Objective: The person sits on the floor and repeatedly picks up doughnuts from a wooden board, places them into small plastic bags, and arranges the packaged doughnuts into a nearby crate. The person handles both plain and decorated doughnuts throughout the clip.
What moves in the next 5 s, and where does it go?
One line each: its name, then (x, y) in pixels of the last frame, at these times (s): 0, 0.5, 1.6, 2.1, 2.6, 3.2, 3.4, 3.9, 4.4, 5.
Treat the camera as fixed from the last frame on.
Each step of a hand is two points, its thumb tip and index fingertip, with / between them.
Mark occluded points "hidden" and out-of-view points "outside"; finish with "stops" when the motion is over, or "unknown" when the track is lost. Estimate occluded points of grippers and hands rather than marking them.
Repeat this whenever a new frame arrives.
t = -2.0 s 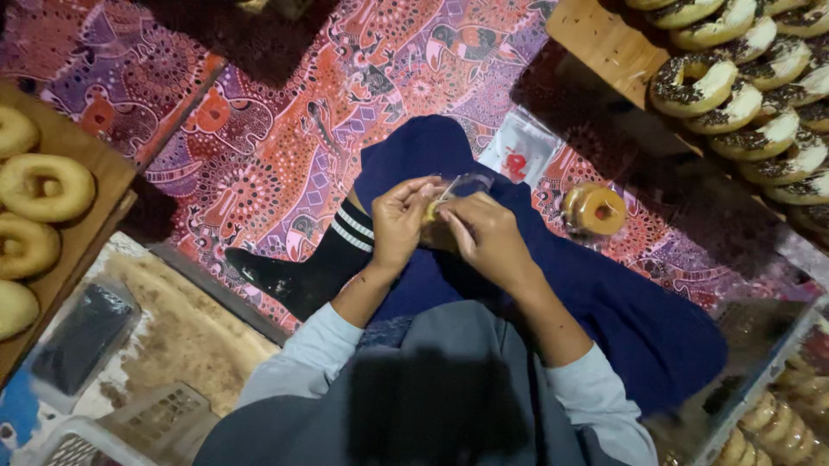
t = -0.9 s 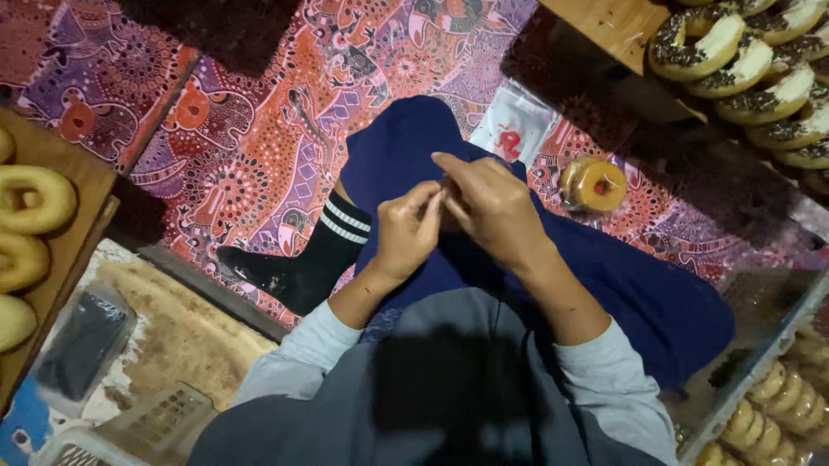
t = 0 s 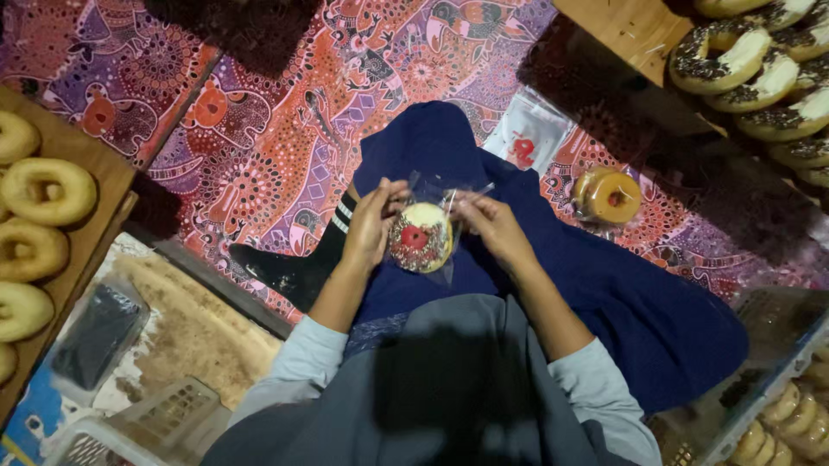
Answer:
bagged sprinkle doughnut: (421, 238) (452, 190) (634, 192) stops
cream and sprinkle doughnut: (719, 56) (719, 56) (719, 56) (719, 56) (719, 56) (719, 56) (706, 48) (610, 93) (630, 97) (499, 185)
clear plastic bag: hidden hidden (524, 130) (583, 165) (585, 137) (570, 82) (559, 74) (590, 93) (611, 106) (500, 184)
left hand: (383, 181)/(407, 185) (403, 195)/(399, 205) (516, 128)/(521, 124) (579, 145)/(595, 117) (578, 124)/(590, 110) (558, 52)/(563, 47) (538, 43)/(556, 43) (541, 53)/(595, 37) (600, 179)/(576, 127) (477, 190)/(484, 184)
right hand: (465, 206)/(452, 199) (499, 180)/(496, 200) (716, 189)/(695, 188) (590, 141)/(592, 135) (591, 150)/(604, 123) (676, 94)/(776, 32) (673, 96)/(748, 23) (568, 137)/(647, 84) (600, 135)/(668, 86) (503, 207)/(511, 177)

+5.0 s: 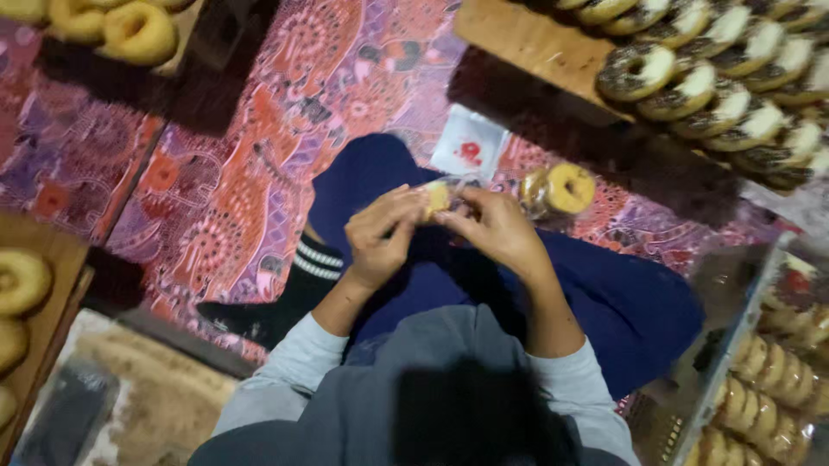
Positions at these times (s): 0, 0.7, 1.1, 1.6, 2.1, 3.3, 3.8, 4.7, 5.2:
bagged sprinkle doughnut: (570, 188) (570, 188) (570, 188) (570, 188) (570, 188) (559, 192) (564, 198) (638, 294) (799, 387)
cream and sprinkle doughnut: (434, 198) (415, 238) (406, 231) (408, 199) (397, 216) (585, 193) (534, 196) (590, 293) (761, 369)
clear plastic bag: (439, 198) (421, 229) (407, 226) (409, 198) (398, 216) (581, 194) (527, 197) (576, 291) (753, 369)
cream and sprinkle doughnut: (541, 190) (541, 190) (541, 190) (541, 190) (541, 190) (541, 190) (541, 190) (541, 190) (566, 197)
clear plastic bag: hidden hidden hidden hidden hidden hidden hidden (609, 210) (623, 197)
left hand: (416, 206)/(421, 199) (399, 217)/(404, 209) (393, 209)/(383, 188) (371, 198)/(375, 205) (369, 223)/(370, 238) (534, 185)/(526, 182) (516, 182)/(524, 183) (591, 321)/(648, 295) (593, 233)/(605, 205)
right hand: (447, 219)/(451, 191) (424, 188)/(419, 158) (425, 226)/(419, 200) (450, 189)/(445, 198) (432, 215)/(440, 233) (609, 194)/(603, 196) (571, 222)/(573, 197) (654, 283)/(595, 273) (813, 393)/(799, 384)

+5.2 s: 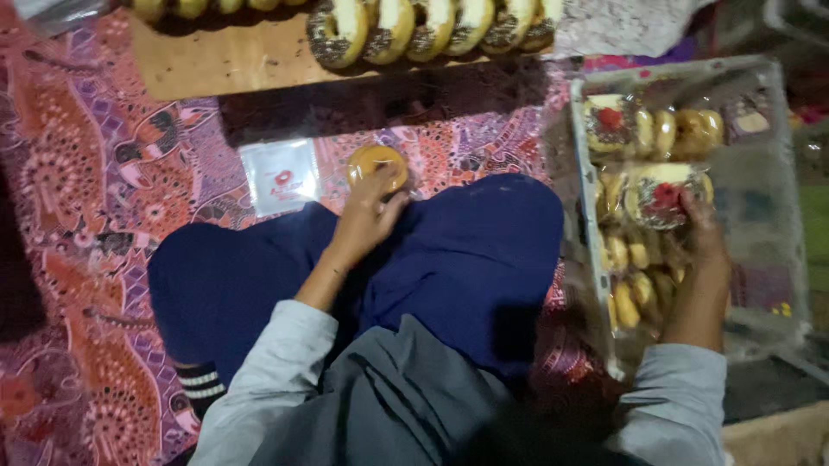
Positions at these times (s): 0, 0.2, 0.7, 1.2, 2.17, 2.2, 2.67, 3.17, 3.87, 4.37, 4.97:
bagged sprinkle doughnut: (666, 195) (623, 198) (609, 192) stops
cream and sprinkle doughnut: (378, 168) (388, 177) (353, 173) (401, 206) (581, 263) (581, 263) (581, 263) (581, 263) (561, 273) (302, 417) (181, 418)
bagged sprinkle doughnut: (360, 188) (363, 188) (369, 189) (424, 217) (575, 164) (613, 144) (644, 134) stops
clear plastic bag: (378, 168) (389, 176) (357, 172) (407, 204) (581, 263) (581, 263) (581, 263) (581, 263) (561, 273) (307, 414) (168, 403)
left hand: (405, 196)/(396, 166) (397, 190)/(382, 149) (367, 187)/(345, 141) (378, 185)/(417, 178) (475, 195)/(497, 194) (480, 201)/(493, 190) (503, 365)/(527, 266) outside/(542, 359) (454, 465)/(469, 360) (369, 363)/(348, 302) (180, 328)/(214, 308)
right hand: (684, 189)/(675, 185) (644, 192)/(659, 176) (510, 227)/(498, 229) (412, 265)/(420, 166) (563, 181)/(604, 128) (591, 156)/(640, 109) (643, 171)/(655, 152) (517, 309)/(514, 279) (571, 277)/(571, 269) (414, 303)/(408, 295) (268, 344)/(241, 287)

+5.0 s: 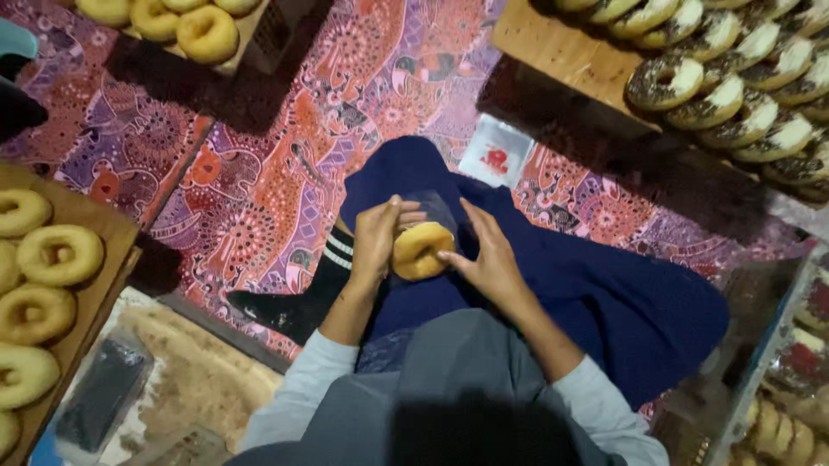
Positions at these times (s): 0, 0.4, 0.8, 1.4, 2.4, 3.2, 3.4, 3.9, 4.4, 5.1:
cream and sprinkle doughnut: (422, 250) (427, 242) (432, 256) (457, 222) (549, 162) (583, 174) (542, 196) (507, 155) (512, 158) (580, 34)
clear plastic bag: (424, 233) (425, 234) (431, 248) (451, 213) (530, 172) (559, 192) (531, 216) (529, 177) (530, 178) (526, 187)
left hand: (393, 197)/(414, 203) (379, 218)/(381, 197) (403, 223)/(412, 222) (401, 191)/(403, 202) (464, 211)/(448, 186) (485, 181)/(496, 188) (498, 160)/(505, 169) (474, 147)/(507, 134) (492, 139)/(518, 132) (504, 151)/(517, 150)
right hand: (447, 256)/(467, 201) (433, 249)/(433, 217) (455, 215)/(444, 218) (479, 169)/(467, 184) (550, 143)/(528, 141) (579, 168)/(567, 160) (543, 184)/(548, 165) (579, 193)/(584, 182) (522, 199)/(546, 141) (547, 176)/(555, 160)

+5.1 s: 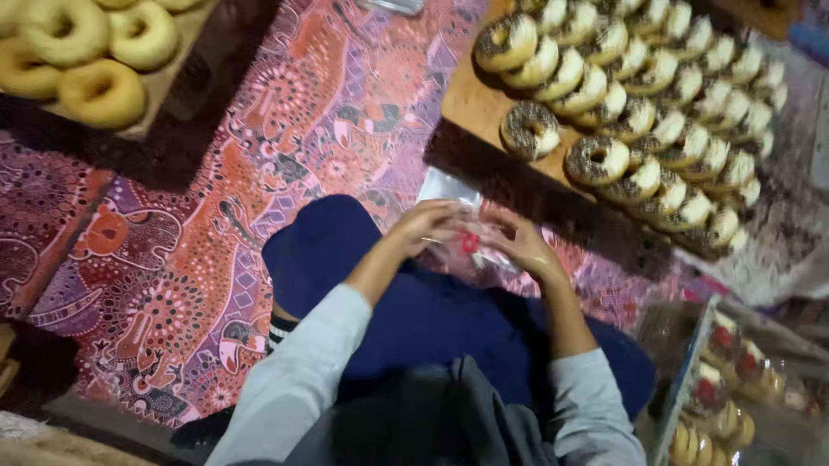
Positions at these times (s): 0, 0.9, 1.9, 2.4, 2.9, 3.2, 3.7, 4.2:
clear plastic bag: (469, 242) (455, 222) stops
thick pack of plastic bags: (392, 5) (392, 5) outside outside (416, 114) (431, 136) (436, 138) (447, 111)
left hand: (449, 208)/(460, 206) (440, 164)/(432, 151) (441, 145)/(435, 141) (341, 119)/(368, 110) (399, 134)/(412, 123) (408, 139)/(416, 121) (404, 141)/(419, 123) (404, 134)/(405, 118)
right hand: (491, 236)/(496, 218) (532, 34)/(528, 26) outside outside (466, 71)/(457, 60) (480, 111)/(478, 100) (472, 112)/(473, 106) (503, 83)/(500, 91)

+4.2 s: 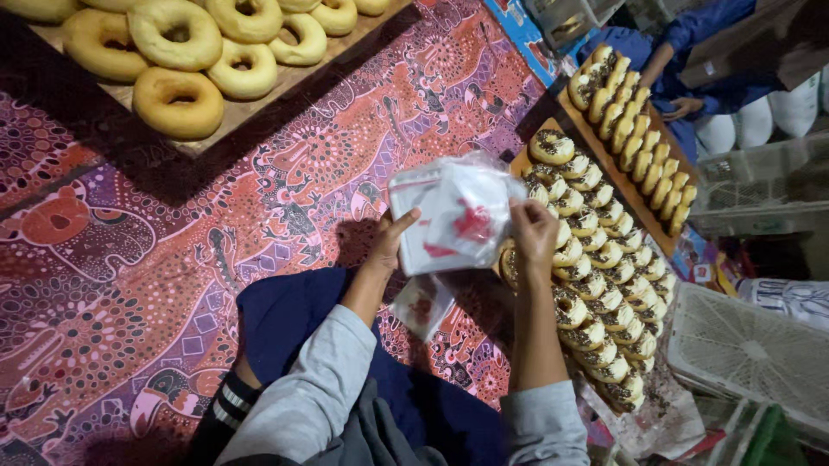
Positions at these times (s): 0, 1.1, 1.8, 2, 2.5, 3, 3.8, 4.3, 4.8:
thick pack of plastic bags: (464, 210) (454, 177) stops
thin bunch of plastic bags: (425, 236) (429, 310) (367, 357) (368, 358) (399, 348) (376, 364) (465, 310) (498, 315) (498, 315)
clear plastic bag: hidden hidden hidden hidden hidden hidden hidden (473, 329) (516, 296)
left hand: (417, 214)/(418, 199) (393, 290)/(393, 282) (352, 335)/(348, 320) (348, 333)/(343, 319) (369, 338)/(364, 330) (361, 341)/(362, 320) (449, 312)/(455, 302) (469, 294)/(477, 279) (490, 305)/(493, 274)
right hand: (516, 206)/(511, 211) (426, 323)/(438, 308) (372, 358)/(373, 366) (372, 358)/(375, 365) (396, 382)/(410, 351) (372, 362)/(381, 368) (457, 304)/(470, 295) (502, 324)/(507, 307) (491, 308)/(517, 282)

